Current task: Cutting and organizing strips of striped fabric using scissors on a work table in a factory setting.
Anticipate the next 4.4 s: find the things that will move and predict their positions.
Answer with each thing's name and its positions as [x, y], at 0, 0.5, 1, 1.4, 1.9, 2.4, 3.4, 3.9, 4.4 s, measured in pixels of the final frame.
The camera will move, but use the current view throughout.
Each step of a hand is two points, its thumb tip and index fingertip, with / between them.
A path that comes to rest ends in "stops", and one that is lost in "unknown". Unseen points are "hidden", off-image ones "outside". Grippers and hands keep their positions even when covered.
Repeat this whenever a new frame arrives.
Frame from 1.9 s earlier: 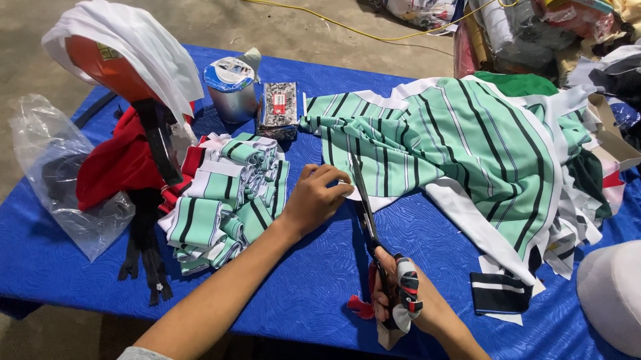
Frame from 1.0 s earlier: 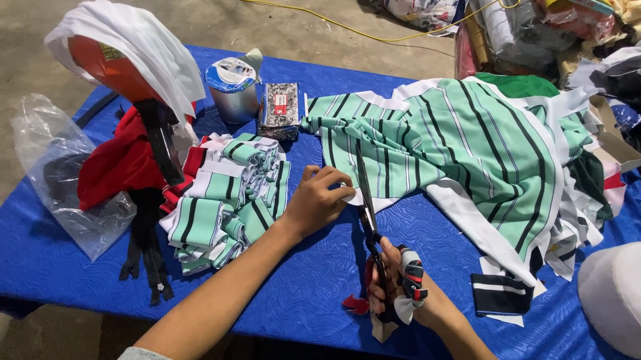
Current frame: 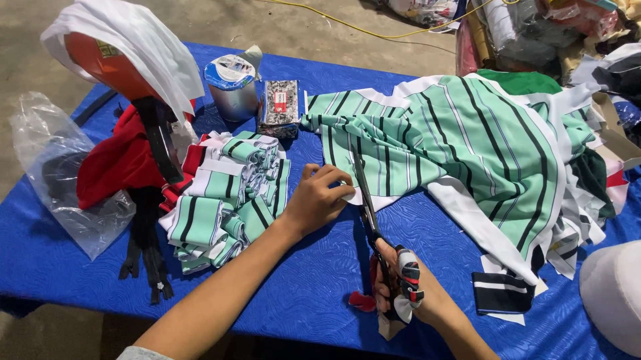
left hand: [347, 193]/[351, 196] [350, 173]/[328, 176] [343, 176]/[338, 174] [338, 181]/[353, 170] [351, 188]/[346, 165] [352, 190]/[346, 167] stops
right hand: [376, 240]/[382, 280] [387, 232]/[382, 272] [381, 237]/[374, 273] [382, 234]/[376, 273] [383, 236]/[379, 275] [379, 239]/[377, 276] [378, 240]/[377, 276] [381, 234]/[377, 274] [376, 236]/[376, 271]

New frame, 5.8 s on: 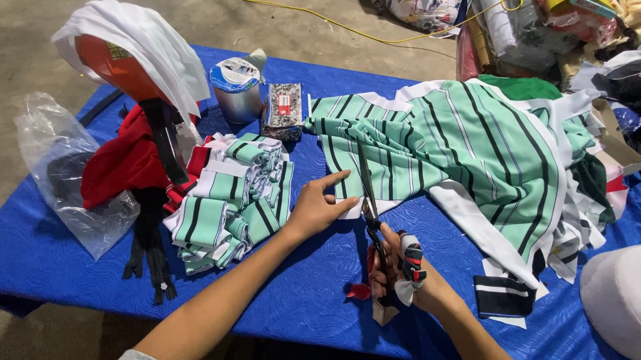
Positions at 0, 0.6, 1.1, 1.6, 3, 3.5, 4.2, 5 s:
large black scissors with cloth-wrapped handles: [375, 224] [373, 221] [373, 220] [374, 219] [383, 216] [432, 243] [411, 145] [407, 152]
left hand: [357, 201]/[350, 170] [356, 202]/[350, 170] [356, 203]/[350, 171] [356, 204]/[351, 172] [338, 190]/[339, 170] [353, 206]/[354, 190] [351, 168]/[350, 150] [354, 213]/[346, 210]
right hand: [384, 226]/[379, 265] [383, 222]/[379, 262] [384, 221]/[379, 259] [387, 222]/[383, 259] [402, 217]/[388, 261] [496, 262]/[442, 275] [442, 146]/[411, 175] [434, 150]/[402, 184]

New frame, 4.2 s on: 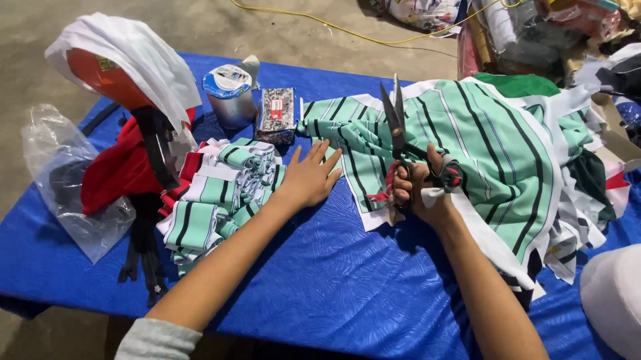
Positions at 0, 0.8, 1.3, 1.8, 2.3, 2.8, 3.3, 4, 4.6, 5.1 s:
large black scissors with cloth-wrapped handles: [399, 146] [394, 153] [414, 154] [403, 201] [404, 231] [384, 236] [389, 242] [391, 240] [398, 244] [398, 245]
mint green striped fabric sheet: [449, 153] [445, 153] [447, 153] [448, 155] [442, 153] [434, 155] [442, 155] stops
left hand: [340, 170]/[340, 153] [341, 215]/[334, 213] [347, 221]/[347, 198] [342, 137]/[342, 145] [336, 177]/[342, 168] [342, 198]/[342, 188] [354, 213]/[346, 166] [345, 211]/[348, 206] [345, 210]/[351, 211] [350, 212]/[353, 212]
right hand: [430, 146]/[400, 176] [421, 151]/[391, 185] [439, 155]/[409, 187] [453, 205]/[423, 256] [446, 230]/[426, 280] [407, 236]/[404, 285] [411, 246]/[410, 291] [409, 248]/[415, 283] [413, 257]/[426, 283] [412, 257]/[426, 283]

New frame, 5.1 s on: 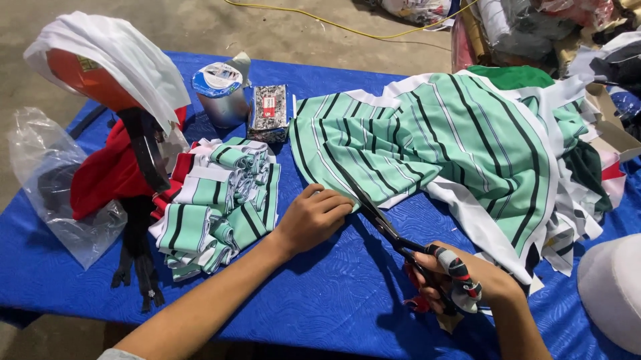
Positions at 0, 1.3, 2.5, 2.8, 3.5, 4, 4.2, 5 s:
large black scissors with cloth-wrapped handles: [397, 242] [397, 246] [392, 246] [392, 246] [390, 245] [390, 245] [389, 245] [384, 243]
left hand: [347, 210]/[351, 210] [347, 209]/[349, 211] [346, 213]/[350, 216] [346, 214]/[350, 216] [348, 217]/[351, 220] [339, 195]/[317, 201] [336, 199]/[309, 197] [323, 192]/[337, 189]
right hand: [411, 254]/[425, 280] [404, 264]/[432, 290] [400, 260]/[421, 292] [397, 259]/[425, 293] [395, 254]/[416, 291] [398, 252]/[413, 288] [402, 252]/[411, 289] [420, 285]/[405, 250]

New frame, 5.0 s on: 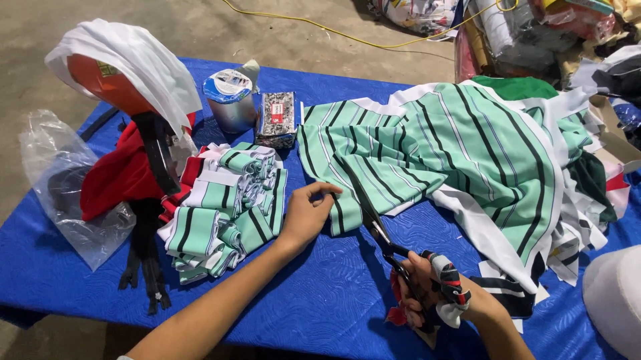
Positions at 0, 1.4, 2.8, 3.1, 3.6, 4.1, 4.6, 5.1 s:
large black scissors with cloth-wrapped handles: [389, 249] [379, 234] stops
left hand: [329, 197]/[343, 194] [346, 200]/[327, 162] [349, 204]/[321, 165] stops
right hand: [425, 291]/[410, 256] [399, 234]/[396, 276] [397, 238]/[395, 279] [396, 240]/[395, 281] [393, 239]/[394, 277] stops

